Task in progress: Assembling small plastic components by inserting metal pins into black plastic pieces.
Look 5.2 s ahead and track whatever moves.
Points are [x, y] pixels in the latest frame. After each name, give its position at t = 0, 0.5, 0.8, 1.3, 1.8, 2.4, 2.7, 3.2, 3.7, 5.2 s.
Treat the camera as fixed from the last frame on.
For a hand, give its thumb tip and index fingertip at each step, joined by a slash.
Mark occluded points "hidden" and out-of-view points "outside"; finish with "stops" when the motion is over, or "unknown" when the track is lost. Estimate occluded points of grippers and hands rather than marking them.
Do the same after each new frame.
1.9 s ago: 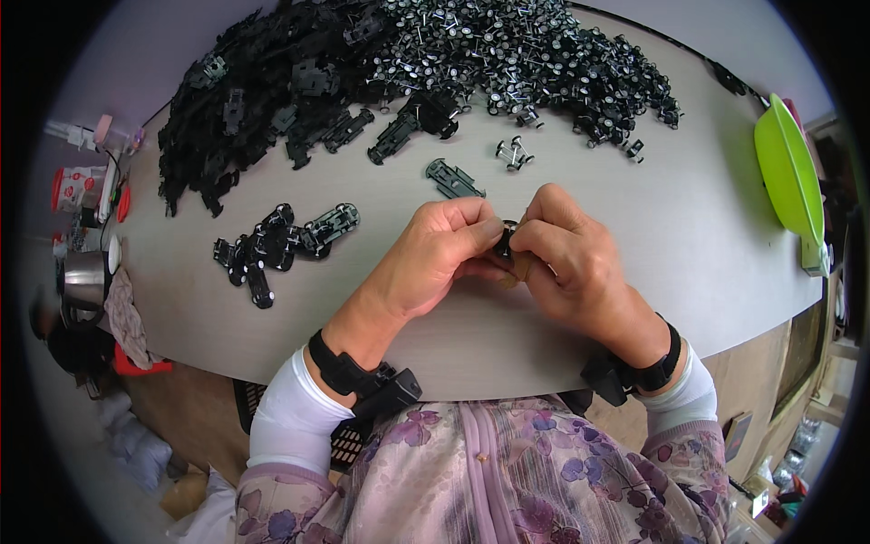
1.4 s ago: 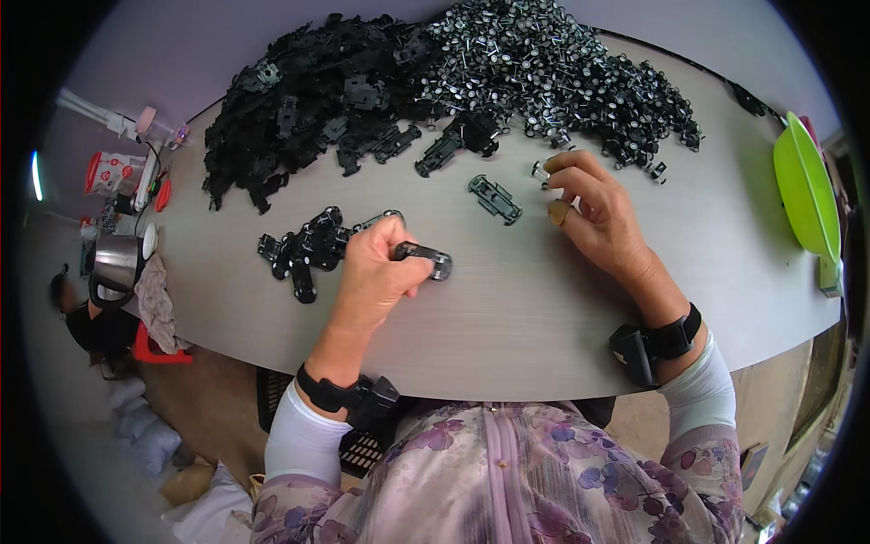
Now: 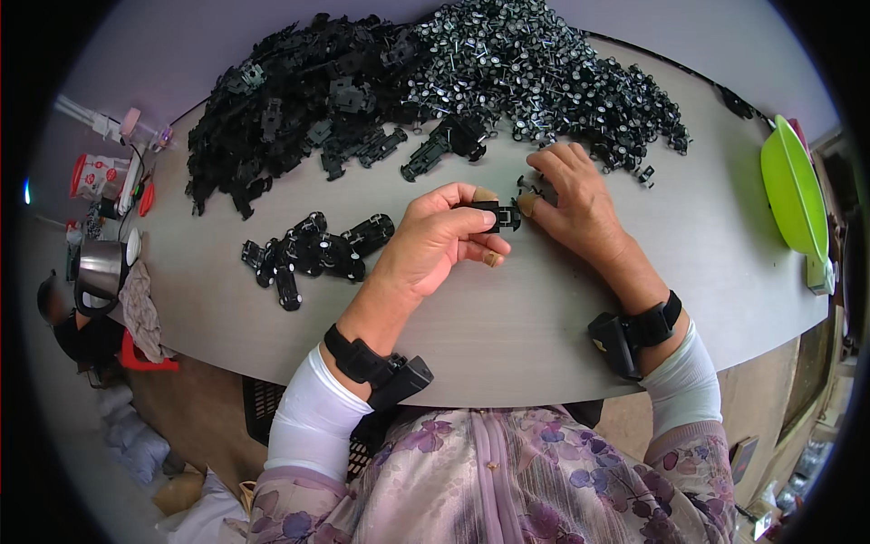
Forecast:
black plastic toy car chassis: [487, 216] [480, 210] [495, 227] [504, 242] [505, 245] [514, 251] [512, 251] [516, 246] [514, 249] [473, 266]
metal axle pin with wheels: [529, 189] [531, 192] [518, 227] [524, 245] [525, 247] [535, 253] [533, 253] hidden hidden hidden
metal axle pin with wheels: hidden hidden hidden hidden hidden [575, 200] [585, 211] [597, 201] [522, 246] [489, 271]
left hand: [487, 212]/[493, 199] [485, 205]/[485, 198] [496, 219]/[501, 218] [501, 224]/[507, 234] [507, 227]/[516, 230] [512, 230]/[522, 238] [510, 229]/[520, 238] [494, 205]/[522, 233] [504, 223]/[526, 239] [484, 268]/[462, 265]
right hand: [534, 196]/[535, 167] [535, 206]/[530, 173] [539, 240]/[531, 217] [534, 264]/[539, 265] [584, 212]/[586, 197] [594, 195]/[600, 177] [604, 209]/[595, 206] [607, 207]/[604, 202] [543, 261]/[530, 246] [536, 263]/[515, 245]

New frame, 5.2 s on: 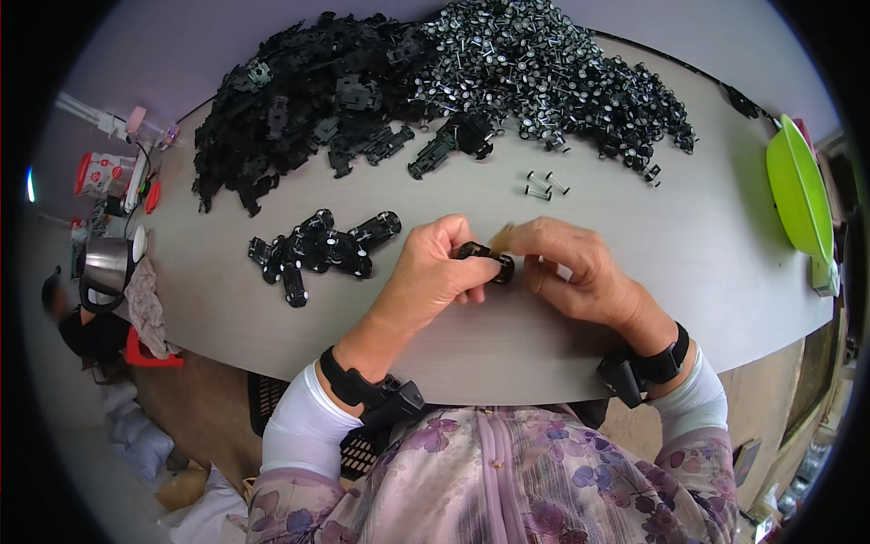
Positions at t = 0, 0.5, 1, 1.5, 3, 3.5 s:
black plastic toy car chassis: [484, 262] [327, 228] [344, 253] [363, 278] stops
black plastic toy car chassis: [432, 152] [432, 152] [444, 159] [524, 232] [529, 198] [514, 234]
metal axle pin with wheels: [557, 184] [567, 186] [587, 207] [544, 234] [544, 203] [533, 238]
metal axle pin with wheels: [652, 174] [652, 174] [652, 174] [652, 174] [652, 183] [594, 211]
left hand: [495, 264]/[473, 261] [346, 219]/[332, 206] [465, 167]/[455, 150] [520, 215]/[527, 222] [521, 191]/[531, 197] [512, 219]/[522, 220]
right hand: [547, 261]/[526, 242] [588, 203]/[574, 193] [599, 217]/[587, 207] [551, 250]/[547, 226] [653, 189]/[654, 175] [613, 222]/[609, 217]

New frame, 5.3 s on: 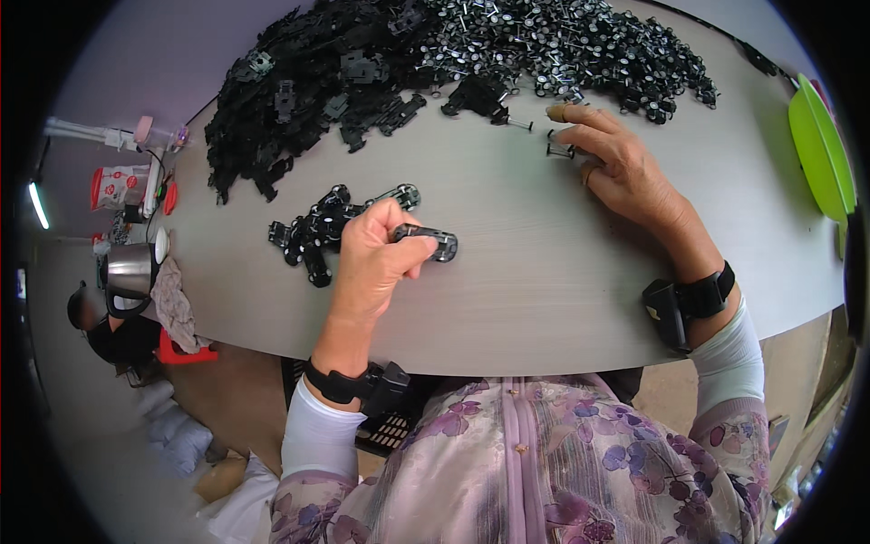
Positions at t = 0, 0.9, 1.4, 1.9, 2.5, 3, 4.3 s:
black plastic toy car chassis: [424, 243] [288, 251] hidden hidden hidden hidden hidden
black plastic toy car chassis: hidden hidden hidden [481, 99] [474, 145] [509, 194] [527, 223]
bunch of black chassis with wheels: [321, 231] [262, 286] [253, 346] hidden hidden hidden hidden
metal axle pin with wheels: [560, 140] [564, 161] [558, 158] [571, 155] [593, 155] [590, 157] [543, 228]
left hand: [430, 240]/[397, 243] [304, 259]/[288, 235] [268, 340]/[248, 329] [473, 102]/[482, 81] [489, 156]/[484, 125] [518, 192]/[531, 171] [539, 233]/[536, 225]
right hand: [598, 163]/[569, 140] [577, 162]/[571, 146] [555, 149]/[565, 142] [576, 152]/[573, 144] [595, 150]/[592, 146] [608, 179]/[599, 157] [547, 246]/[553, 233]

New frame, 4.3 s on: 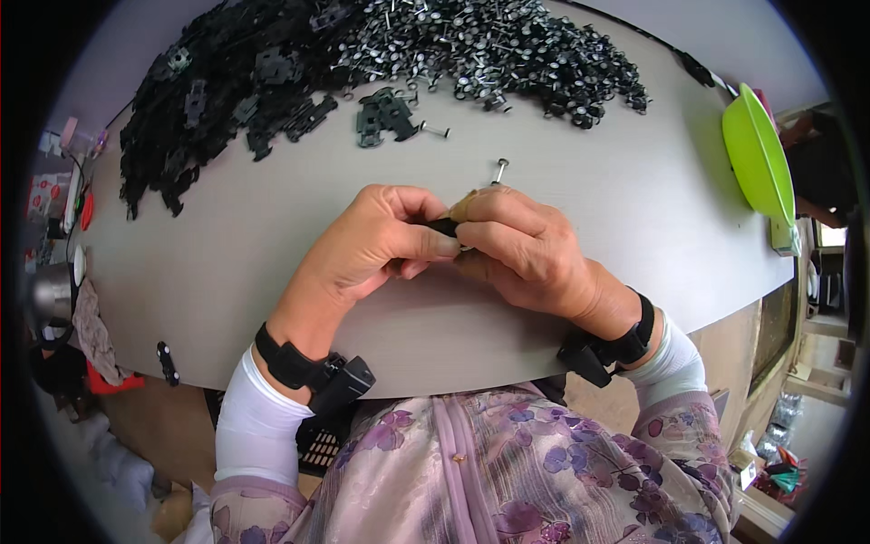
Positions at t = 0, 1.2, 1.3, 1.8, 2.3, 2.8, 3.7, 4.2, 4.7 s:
black plastic toy car chassis: [442, 233] [447, 221] [443, 221] [445, 213] [449, 212] [456, 208] [456, 222] [336, 249] hidden
metal axle pin with wheels: [459, 238] [471, 226] [466, 225] [468, 216] [472, 214] hidden hidden hidden hidden
metal axle pin with wheels: [499, 173] [499, 173] [499, 173] [499, 173] [499, 173] hidden hidden [501, 171] [481, 174]
metal axle pin with wheels: hidden [566, 133] [561, 144] [542, 173] [548, 173] [472, 207] [462, 217] [356, 253] hidden
left hand: [455, 242]/[451, 234] [453, 229]/[460, 216] [451, 227]/[459, 212] [438, 212]/[449, 198] [440, 210]/[452, 197] [446, 194]/[471, 191] [455, 196]/[458, 222] [344, 243]/[307, 246] [390, 135]/[376, 96]
right hand: [463, 255]/[469, 243] [575, 143]/[564, 119] [569, 155]/[556, 136] [555, 176]/[550, 155] [559, 169]/[555, 154] [498, 213]/[484, 202] [472, 232]/[474, 224] [498, 186]/[492, 163] [486, 193]/[491, 190]

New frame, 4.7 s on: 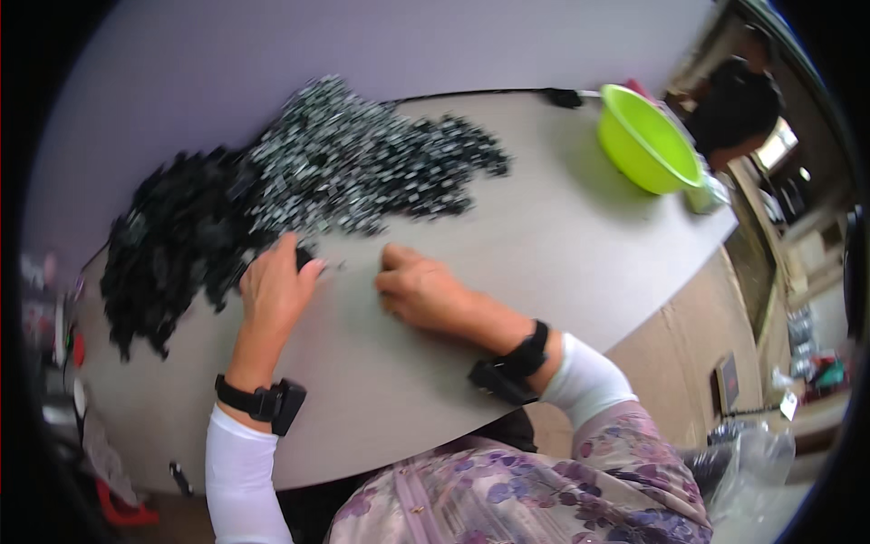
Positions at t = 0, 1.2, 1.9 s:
black plastic toy car chassis: [300, 258] [305, 235] [359, 324]
metal axle pin with wheels: [382, 283] [389, 292] [376, 318]
left hand: [308, 270]/[289, 242] [308, 251]/[301, 249] [368, 327]/[372, 319]
right hand: [391, 296]/[393, 293] [397, 289]/[389, 280] [384, 326]/[373, 310]

